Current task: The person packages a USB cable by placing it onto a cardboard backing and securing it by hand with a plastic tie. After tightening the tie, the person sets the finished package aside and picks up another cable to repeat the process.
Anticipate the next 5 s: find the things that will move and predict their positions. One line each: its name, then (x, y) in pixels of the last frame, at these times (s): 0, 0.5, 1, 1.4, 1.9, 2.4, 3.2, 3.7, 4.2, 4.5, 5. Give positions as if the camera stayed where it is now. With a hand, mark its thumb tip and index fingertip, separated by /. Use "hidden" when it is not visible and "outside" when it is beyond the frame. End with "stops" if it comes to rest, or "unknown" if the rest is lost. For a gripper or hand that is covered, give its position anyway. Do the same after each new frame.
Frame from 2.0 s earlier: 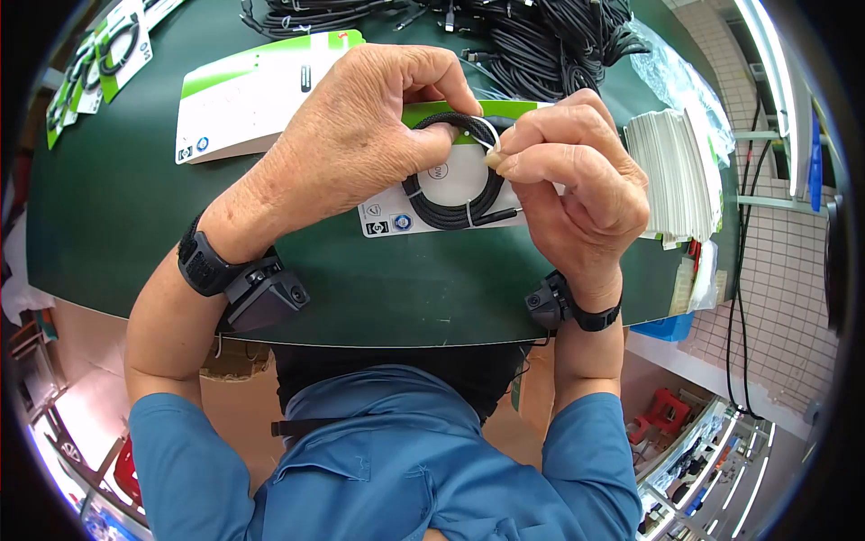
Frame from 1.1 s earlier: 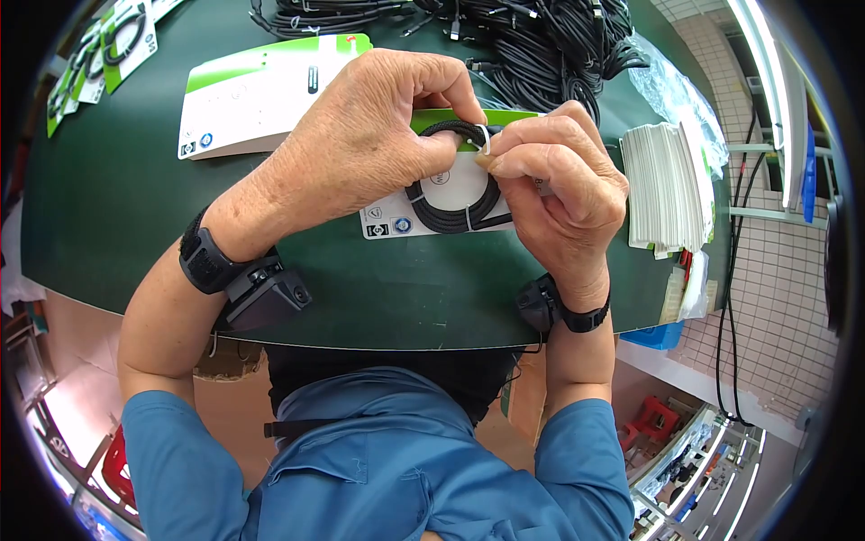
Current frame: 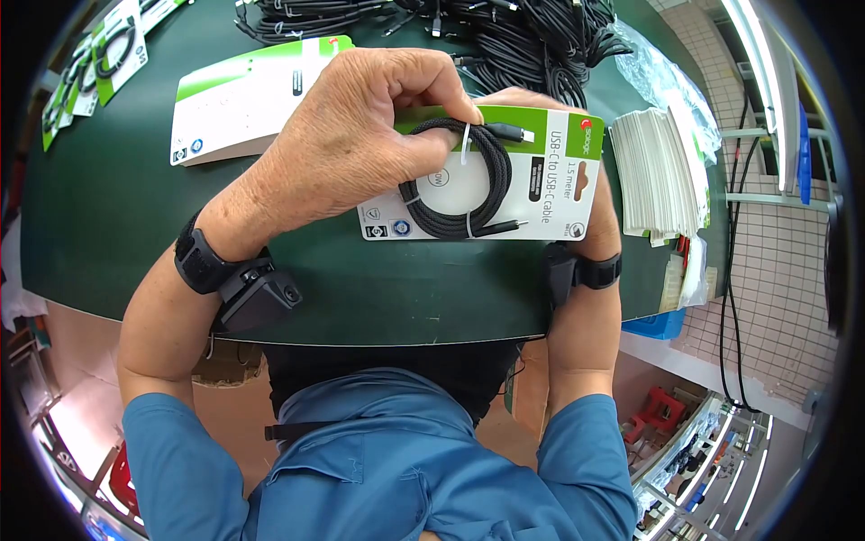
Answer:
green and white cardboard backing card: (476, 176) (482, 177) (502, 219) (498, 226) (498, 192) (443, 39) (496, 79) (502, 84) (459, 86) (500, 83) (513, 131)
coiled black USB cable: (456, 179) (461, 179) (462, 206) (461, 213) (476, 198) (434, 72) (481, 108) (495, 122) (451, 138) (484, 115) (475, 153)
white plastic zip tie: (465, 142) (469, 138) (480, 158) (471, 160) (467, 143) (386, 40) (438, 70) (446, 90) (443, 85) (442, 82) (467, 118)
left hand: (427, 140)/(458, 126) (430, 138)/(458, 123) (438, 178)/(499, 165) (450, 210)/(496, 193) (441, 183)/(491, 168) (417, 49)/(409, 21) (457, 88)/(454, 51) (480, 97)/(461, 0) (460, 114)/(471, 75) (502, 101)/(477, 26) (453, 157)/(443, 134)
right hand: (504, 136)/(495, 95) (570, 137)/(498, 104) (499, 137)/(503, 135) (501, 141)/(506, 138) (500, 139)/(499, 136) (540, 86)/(504, 68) (553, 84)/(493, 63) (559, 89)/(499, 70) (513, 101)/(461, 75) (557, 93)/(503, 69) (645, 91)/(659, 63)

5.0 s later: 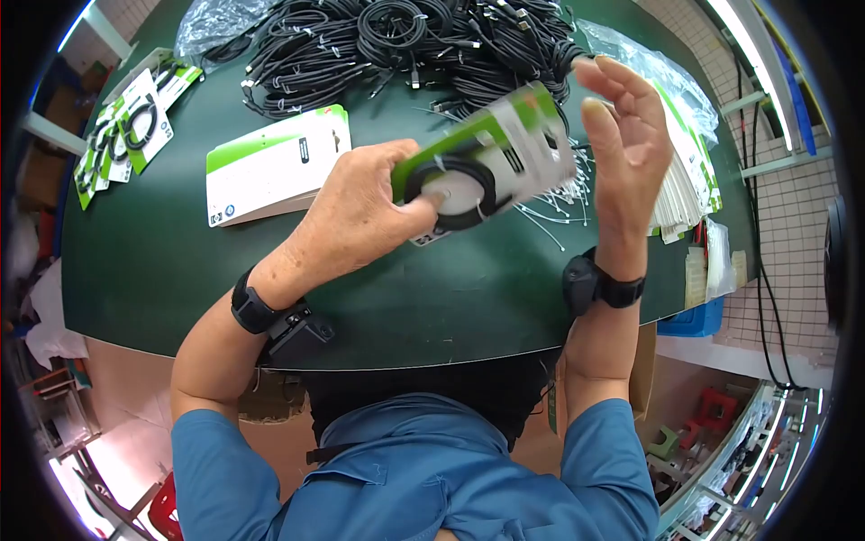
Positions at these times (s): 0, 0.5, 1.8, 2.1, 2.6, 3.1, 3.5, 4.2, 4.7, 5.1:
green and white cardboard backing card: (481, 165) (446, 105) (433, 142) (443, 151) (426, 135) (451, 163) (441, 169) (431, 150) (411, 131) (407, 132)
coiled black USB cable: (451, 191) (445, 109) (434, 157) (449, 178) (445, 149) hidden hidden hidden hidden hidden
white plastic zip tie: (439, 162) (490, 96) (472, 170) (486, 195) (465, 106) (472, 107) (471, 126) (451, 99) (442, 71) (456, 78)
white plastic zip tie: hidden hidden hidden hidden hidden (542, 120) (556, 148) (528, 151) (543, 171) (530, 186)
left hand: (432, 198)/(424, 179) (410, 120)/(362, 55) (419, 149)/(416, 113) (428, 166)/(431, 141) (400, 137)/(416, 125) (442, 193)/(441, 159) (447, 205)/(434, 179) (437, 190)/(437, 153) (434, 181)/(413, 147) (438, 191)/(415, 160)
right hand: (578, 98)/(593, 64) (504, 143)/(508, 133) (502, 166)/(507, 164) (502, 164)/(507, 162) (505, 160)/(500, 159) (536, 104)/(539, 106) (544, 96)/(546, 94) (505, 115)/(491, 100) (476, 155)/(476, 131) (467, 168)/(481, 157)

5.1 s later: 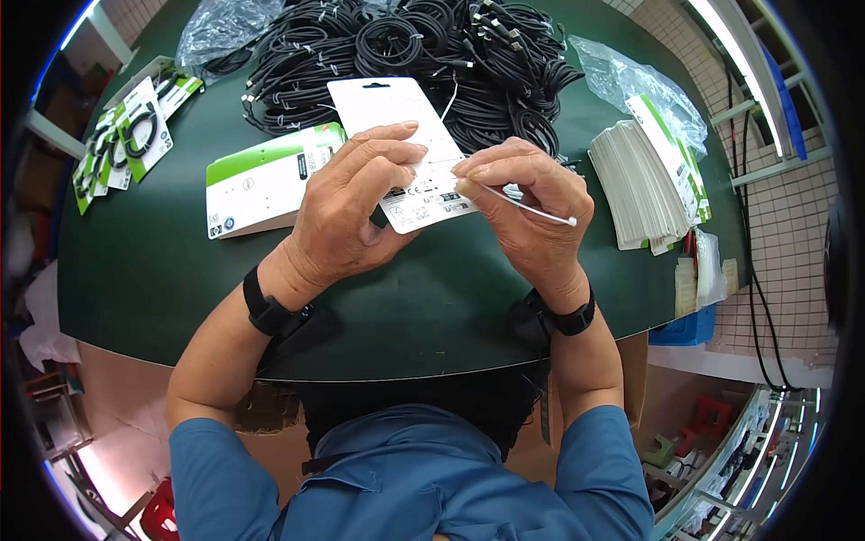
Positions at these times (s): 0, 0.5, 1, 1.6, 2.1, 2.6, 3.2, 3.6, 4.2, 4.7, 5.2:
green and white cardboard backing card: (403, 153) (404, 159) (429, 224) (457, 207) (412, 229) (423, 228) (423, 194) (409, 183) (411, 187) (419, 192) (426, 201)
coiled black USB cable: hidden hidden hidden (449, 239) (412, 222) (424, 220) (425, 187) (415, 175) (418, 180) (421, 184) (421, 196)
white plastic zip tie: (450, 100) (457, 112) (380, 139) hidden hidden hidden hidden hidden hidden hidden hidden
white plastic zip tie: (519, 204) (493, 208) (494, 215) (479, 141) (426, 119) (438, 115) (443, 190) (421, 211) (418, 212) (432, 220) (444, 226)
left hand: (432, 209)/(410, 180) (435, 214)/(415, 186) (425, 224)/(429, 215) (431, 208)/(434, 187) (393, 145)/(410, 157) (416, 162)/(427, 158) (413, 160)/(419, 133) (398, 149)/(404, 124) (399, 152)/(405, 128) (405, 156)/(409, 131) (415, 172)/(421, 144)
right hand: (460, 188)/(473, 177) (448, 197)/(455, 186) (463, 232)/(460, 216) (498, 193)/(489, 166) (437, 214)/(428, 204) (439, 194)/(450, 187) (454, 199)/(468, 202) (421, 243)/(437, 251) (414, 266)/(434, 261) (412, 236)/(415, 222) (432, 218)/(416, 202)

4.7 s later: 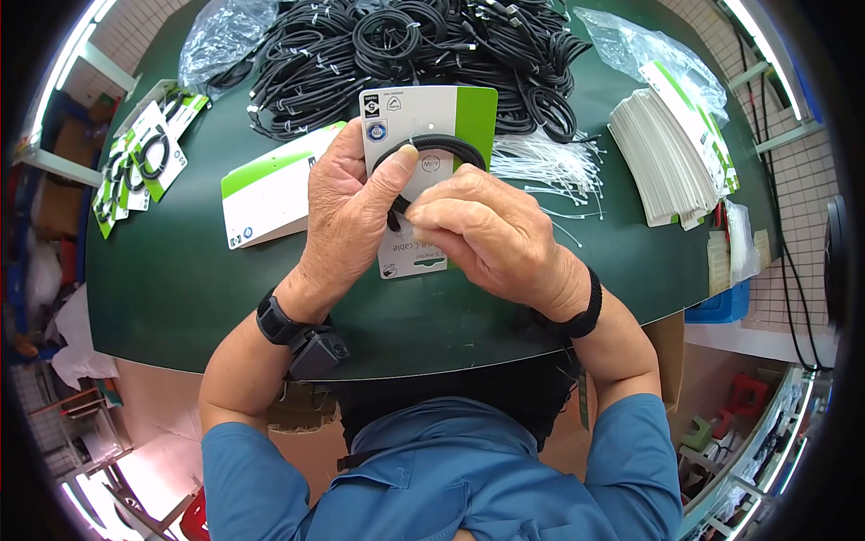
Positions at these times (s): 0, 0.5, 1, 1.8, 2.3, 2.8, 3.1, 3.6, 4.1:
green and white cardboard backing card: (427, 184) (436, 193) (443, 199) (441, 197) (408, 178) (416, 183) (425, 187) (421, 186) (432, 192)
coiled black USB cable: (428, 176) (431, 188) (443, 195) (437, 193) (408, 163) (416, 168) (423, 179) (420, 172) (430, 184)
white plastic zip tie: (441, 212) (455, 218) (473, 139) (462, 171) (424, 194) (424, 207) (428, 201) (436, 190) (446, 177)
left hand: (409, 149)/(411, 122) (421, 164)/(425, 135) (435, 173)/(439, 141) (430, 170)/(434, 138) (384, 133)/(391, 116) (400, 145)/(404, 122) (409, 151)/(413, 136) (401, 147)/(406, 128) (419, 162)/(418, 132)
right hand: (424, 230)/(423, 216) (444, 210)/(422, 196) (467, 153)/(467, 135) (468, 182)/(464, 172) (459, 214)/(443, 210) (444, 210)/(429, 206) (446, 214)/(432, 200) (453, 214)/(432, 204) (448, 190)/(448, 186)

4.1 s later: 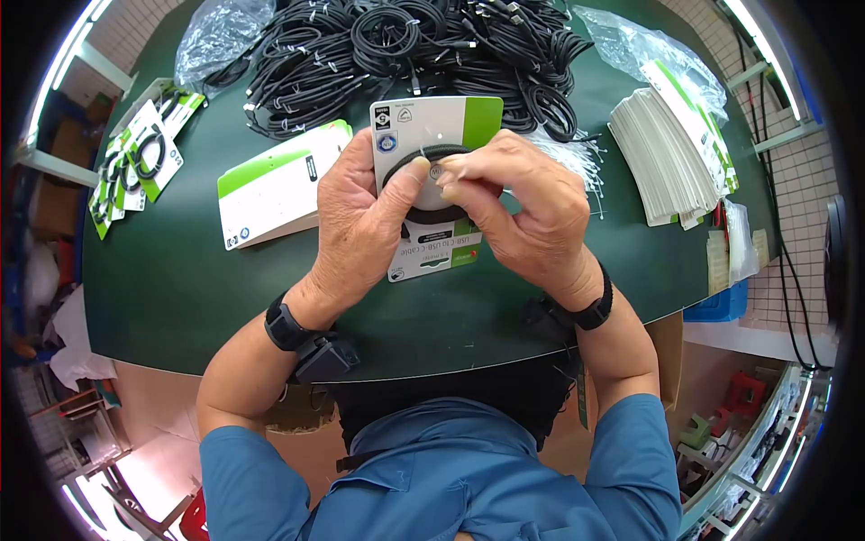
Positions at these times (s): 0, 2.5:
white plastic zip tie: (447, 177) (457, 158)
left hand: (419, 161)/(419, 131) (429, 171)/(433, 142)
right hand: (450, 190)/(450, 186) (466, 183)/(459, 173)

